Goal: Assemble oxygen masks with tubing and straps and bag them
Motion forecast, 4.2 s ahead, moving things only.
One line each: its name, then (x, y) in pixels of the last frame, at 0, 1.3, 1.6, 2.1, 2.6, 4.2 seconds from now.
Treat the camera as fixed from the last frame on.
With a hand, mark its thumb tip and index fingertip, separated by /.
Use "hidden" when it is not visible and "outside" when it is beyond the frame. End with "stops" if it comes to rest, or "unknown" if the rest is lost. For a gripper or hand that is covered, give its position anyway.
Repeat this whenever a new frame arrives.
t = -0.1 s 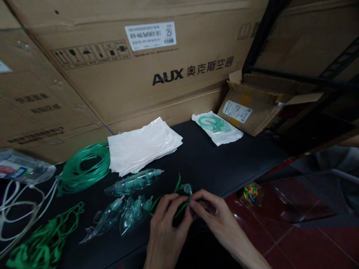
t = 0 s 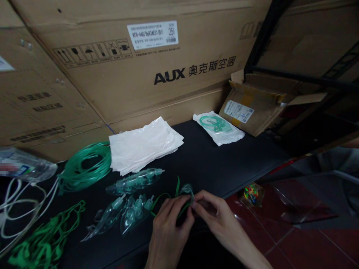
clear green oxygen mask: (186, 195) (179, 194) (180, 194) (188, 195) (194, 183) (205, 162)
green elastic strap: (182, 206) (188, 202) (189, 202) (184, 198) (169, 190) (184, 162)
left hand: (185, 206)/(191, 199) (176, 206)/(181, 202) (179, 206)/(183, 203) (181, 197)/(182, 190) (145, 182)/(149, 174) (56, 143)/(55, 147)
right hand: (190, 203)/(192, 211) (206, 195)/(205, 204) (206, 198)/(205, 206) (194, 215)/(191, 184) (191, 191)/(189, 177) (210, 161)/(207, 169)

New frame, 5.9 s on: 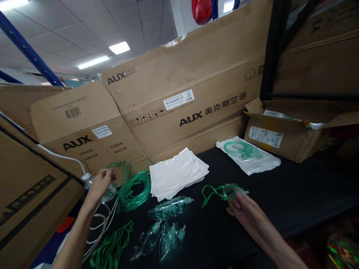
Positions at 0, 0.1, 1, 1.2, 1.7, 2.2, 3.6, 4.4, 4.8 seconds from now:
clear green oxygen mask: (232, 193) (233, 193) (261, 203) (259, 209) (314, 212) (296, 212) (256, 245) (257, 254) (245, 252)
green elastic strap: (211, 193) (212, 193) (254, 199) (256, 207) (275, 209) (299, 235) hidden outside outside
coil of green oxygen tubing: (117, 176) (106, 172) (212, 189) (213, 199) (218, 204) (212, 205) (210, 204) (211, 207) (212, 207)
left hand: (118, 168)/(116, 167) (107, 157)/(107, 160) (228, 183)/(223, 179) (239, 189)/(226, 182) (231, 236)/(238, 228) (233, 243)/(234, 231) (228, 246)/(229, 241) (230, 254)/(233, 251) (230, 255)/(235, 259)
right hand: (237, 192)/(238, 202) (238, 192)/(237, 200) (275, 197)/(260, 194) (267, 201)/(255, 201) (313, 199)/(303, 201) (302, 202)/(297, 206) (247, 252)/(239, 247) (248, 260)/outside (247, 260)/(240, 261)

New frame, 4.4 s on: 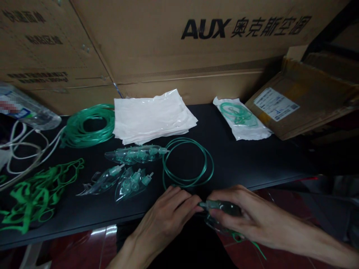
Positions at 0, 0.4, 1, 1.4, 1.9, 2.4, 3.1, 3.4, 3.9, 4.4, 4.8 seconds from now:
clear green oxygen mask: (224, 210) (211, 205) (221, 195) (218, 188) (214, 186) (206, 182) (204, 182) (200, 175) (201, 161) (205, 159) (205, 158)
green elastic strap: (247, 239) (230, 227) (208, 211) (211, 210) (210, 219) (218, 208) (197, 216) (200, 207) (205, 201) (216, 198) (219, 195)
coil of green oxygen tubing: (188, 162) (189, 163) (186, 161) (188, 160) (188, 157) (189, 155) (192, 155) (191, 154) (195, 154) (200, 153) (201, 153)
left hand: (197, 208)/(200, 205) (196, 208)/(198, 209) (191, 194)/(196, 195) (185, 184)/(188, 194) (221, 196)/(219, 172) (214, 188)/(218, 174) (208, 174)/(211, 175) (209, 165)/(211, 164) (206, 151)/(207, 147) (207, 154)/(207, 150) (205, 155)/(208, 152)
right hand: (214, 215)/(209, 219) (212, 213)/(202, 211) (214, 204)/(204, 180) (219, 198)/(220, 175) (218, 191)/(217, 176) (215, 188)/(221, 172) (210, 189)/(210, 173) (209, 179)/(216, 162) (207, 166)/(205, 162) (210, 162)/(208, 165) (207, 164)/(208, 160)

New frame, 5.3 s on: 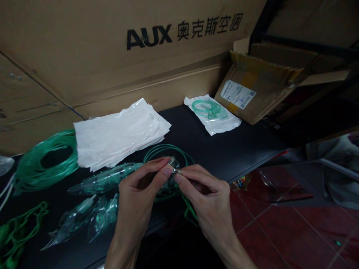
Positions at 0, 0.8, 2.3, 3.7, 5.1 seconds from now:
clear green oxygen mask: (170, 175) (169, 184) (164, 196) (174, 199) (183, 180)
green elastic strap: (190, 211) (190, 212) (181, 218) (177, 234) (177, 207)
coil of green oxygen tubing: (167, 166) (170, 166) (173, 175) (165, 177) (161, 177)
left hand: (171, 167)/(169, 164) (169, 177)/(164, 170) (163, 182)/(161, 177) (174, 203)/(179, 191) unknown
right hand: (175, 177)/(171, 176) (174, 187)/(173, 183) (172, 199)/(169, 196) (174, 207)/(172, 208) (192, 173)/(194, 173)

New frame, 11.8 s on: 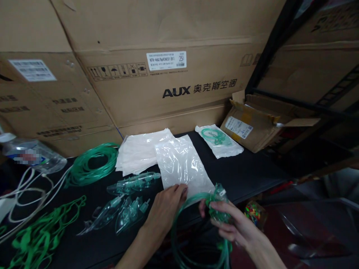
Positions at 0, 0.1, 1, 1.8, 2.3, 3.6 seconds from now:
clear green oxygen mask: (219, 205) (217, 201) (240, 217) (221, 202) (218, 198) (220, 191)
green elastic strap: (223, 243) (219, 240) (236, 262) (207, 224) (204, 218) (206, 208)
coil of green oxygen tubing: (200, 233) (196, 227) (209, 231) (195, 193) (192, 189) (198, 182)
white and clear packaging bag: (183, 169) (183, 168) (183, 166) (171, 168) (177, 165) (182, 166)
left hand: (184, 194)/(188, 190) (185, 191)/(187, 189) (187, 186)/(191, 184) (191, 189)/(196, 179) (198, 191)/(202, 187) (189, 202)/(192, 201)
right hand: (210, 203)/(207, 207) (209, 197)/(210, 198) (230, 203)/(223, 203) (214, 189)/(210, 188) (210, 186)/(210, 184) (219, 176)/(217, 177)

